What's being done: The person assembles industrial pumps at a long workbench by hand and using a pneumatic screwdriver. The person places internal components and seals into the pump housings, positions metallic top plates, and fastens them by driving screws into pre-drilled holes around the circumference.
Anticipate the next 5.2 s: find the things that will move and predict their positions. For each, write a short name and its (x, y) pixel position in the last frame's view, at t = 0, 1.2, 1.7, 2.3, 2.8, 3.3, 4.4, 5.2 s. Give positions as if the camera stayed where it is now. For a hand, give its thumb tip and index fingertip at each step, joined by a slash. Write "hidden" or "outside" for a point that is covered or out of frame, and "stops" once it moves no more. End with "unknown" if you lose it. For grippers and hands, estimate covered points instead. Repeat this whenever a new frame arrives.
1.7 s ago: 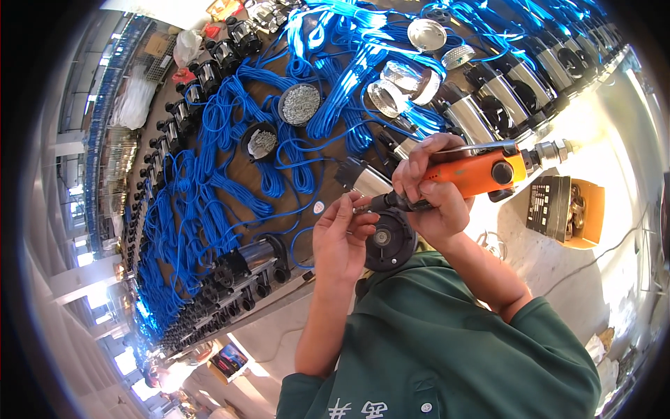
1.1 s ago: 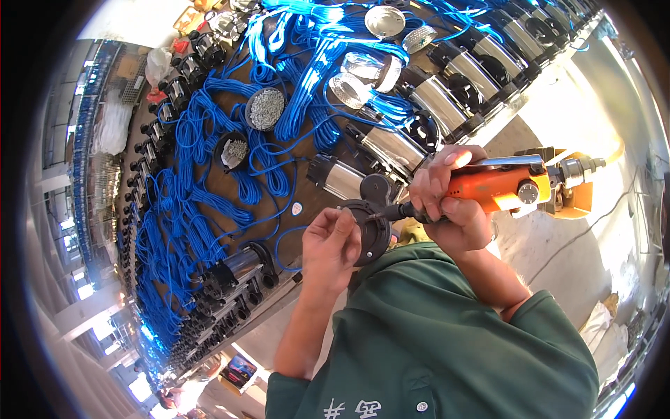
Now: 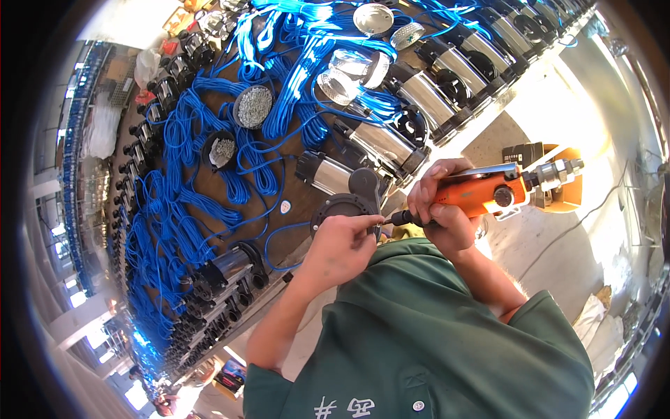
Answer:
orange pneumatic screwdriver: (473, 195) (414, 221) (409, 235) (394, 254) (371, 243) (366, 230) (339, 242) (459, 160)
left hand: (372, 234)/(379, 218) (303, 251)/(312, 248) (306, 254)/(314, 250) (326, 262)/(335, 257) (322, 266)/(331, 260) (311, 244)/(332, 239) (290, 242)/(300, 243) (329, 206)/(343, 214)
right hand: (437, 209)/(438, 169) (378, 239)/(365, 204) (375, 249)/(360, 228) (364, 267)/(338, 227) (347, 264)/(328, 222) (347, 244)/(329, 203) (329, 241)/(291, 195) (435, 171)/(428, 122)

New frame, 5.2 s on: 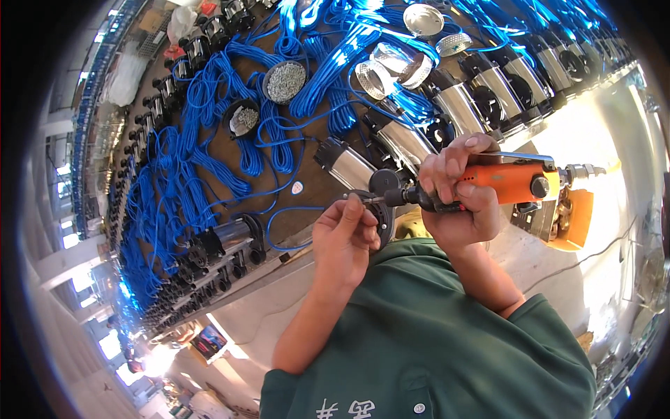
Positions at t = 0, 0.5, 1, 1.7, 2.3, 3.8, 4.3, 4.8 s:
orange pneumatic screwdriver: (492, 184) (491, 172) (429, 161) (496, 186) (523, 195) (493, 192) (515, 225) (504, 231)
round shiny metal top plate: (374, 80) (374, 80) (374, 80) (374, 80) (376, 181) (366, 221) stops
left hand: (349, 198)/(362, 210) (371, 187)/(378, 195) (368, 220)/(370, 194) (312, 120)/(311, 111) (339, 178)/(345, 159) (349, 219)/(325, 168) (259, 94)/(257, 93) (251, 111)/(250, 105)
right hand: (467, 190)/(471, 140) (457, 179)/(458, 136) (392, 180)/(388, 149) (452, 192)/(464, 157) (495, 195)/(502, 173) (475, 193)/(478, 175) (498, 219)/(504, 203) (491, 224)/(498, 210)

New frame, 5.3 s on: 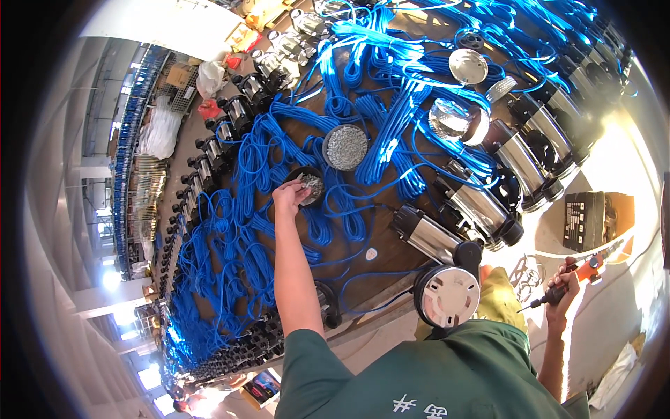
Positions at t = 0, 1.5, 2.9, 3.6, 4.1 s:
orange pneumatic screwdriver: (574, 280) (604, 287) (574, 264) (527, 269) (524, 277)
handful of small screws: (306, 184) (419, 280) (473, 277) hidden hidden
left hand: (299, 184)/(301, 181) (405, 277)/(416, 267) (464, 289)/(470, 278) (429, 302)/(415, 285) (426, 300)/(414, 286)
right hand: (564, 275)/(567, 260) (579, 291)/(589, 245) (538, 276)/(545, 238) (489, 285)/(490, 262) (484, 288)/(482, 268)

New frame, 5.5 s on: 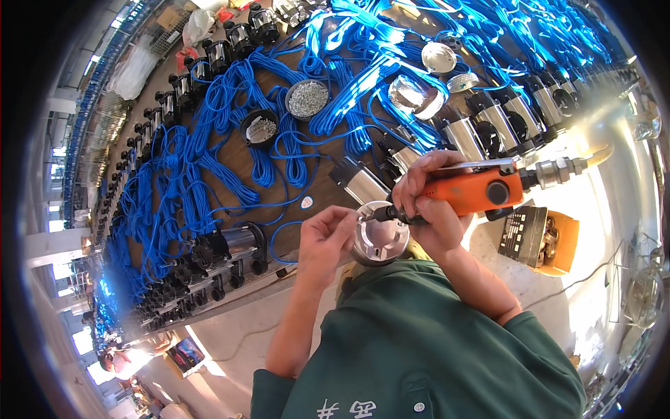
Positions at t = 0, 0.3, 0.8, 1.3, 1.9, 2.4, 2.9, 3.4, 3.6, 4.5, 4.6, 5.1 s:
orange pneumatic screwdriver: (466, 192) (438, 182) (410, 180) (432, 222) (459, 233) (456, 238) (439, 237) (468, 143) (456, 151) (452, 157) stops
steel and black pump: (377, 235) (377, 235) (377, 235) (377, 235) (377, 235) (377, 235) (367, 234) (399, 219) (393, 223) (250, 262) (252, 253) (252, 234)
handful of small screws: (360, 219) (356, 221) (348, 226) (339, 230) (355, 235) (381, 252) hidden hidden hidden hidden hidden hidden
left hand: (351, 218)/(360, 219) (344, 213)/(351, 206) (310, 219)/(322, 210) (327, 219)/(347, 214) (344, 222)/(358, 233) (383, 268)/(378, 247) (386, 269)/(362, 228) (402, 255)/(399, 205) (385, 262)/(385, 216) (324, 278)/(324, 271) (321, 265)/(321, 265) (305, 238)/(304, 240)
right hand: (419, 202)/(429, 160) (397, 193)/(397, 159) (372, 198)/(368, 176) (392, 230)/(392, 184) (419, 238)/(425, 194) (417, 245)/(423, 215) (397, 244)/(394, 221) (448, 135)/(448, 144) (441, 153)/(441, 155) (286, 272)/(271, 226) (283, 271)/(267, 228) (326, 239)/(328, 221)

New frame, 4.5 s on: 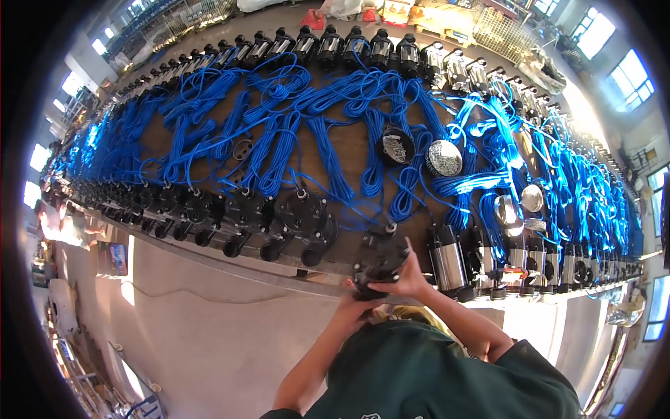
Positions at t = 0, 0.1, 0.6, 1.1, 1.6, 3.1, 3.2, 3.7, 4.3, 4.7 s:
steel and black pump: (379, 262) (371, 252) (360, 231) (387, 231) stops
steel and black pump: (447, 262) (447, 262) (447, 262) (450, 263) (482, 310) (473, 302) (475, 301) (469, 305) (469, 303) (468, 299)
left hand: (374, 306)/(374, 300) (367, 292)/(363, 291) (365, 261)/(360, 261) (387, 287)/(386, 289) (425, 255)/(437, 256) (412, 213)/(411, 216) (409, 206)/(410, 207) (400, 174)/(395, 178) (437, 269)/(429, 273) (468, 251)/(460, 255)
right hand: (375, 286)/(388, 239) (366, 283)/(375, 236) (397, 275)/(406, 262) (453, 300)/(455, 294) (523, 297)/(522, 300) (508, 285)/(504, 285) (507, 288)/(506, 285) (497, 299)/(500, 293) (489, 294)/(500, 285) (507, 290)/(508, 282)

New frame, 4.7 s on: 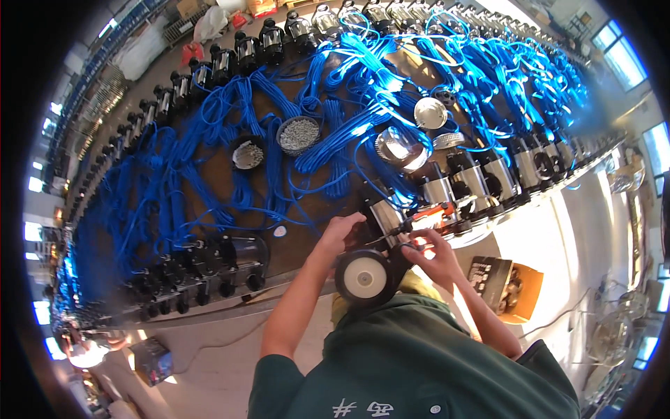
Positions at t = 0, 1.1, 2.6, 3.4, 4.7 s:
orange pneumatic screwdriver: (429, 215) (429, 215) (432, 215) (476, 198) (516, 234)
steel and black pump: (366, 277) (380, 274) stops
handful of small screws: hidden hidden (248, 151) (290, 138) (355, 216)
left hand: (362, 216)/(357, 224) (388, 302)/(375, 271) (255, 155)/(253, 156) (279, 132)/(290, 132) (344, 210)/(352, 207)
right hand: (406, 252)/(413, 237) (413, 256)/(413, 239) (426, 211)/(424, 221) (489, 191)/(470, 181) (478, 216)/(495, 178)

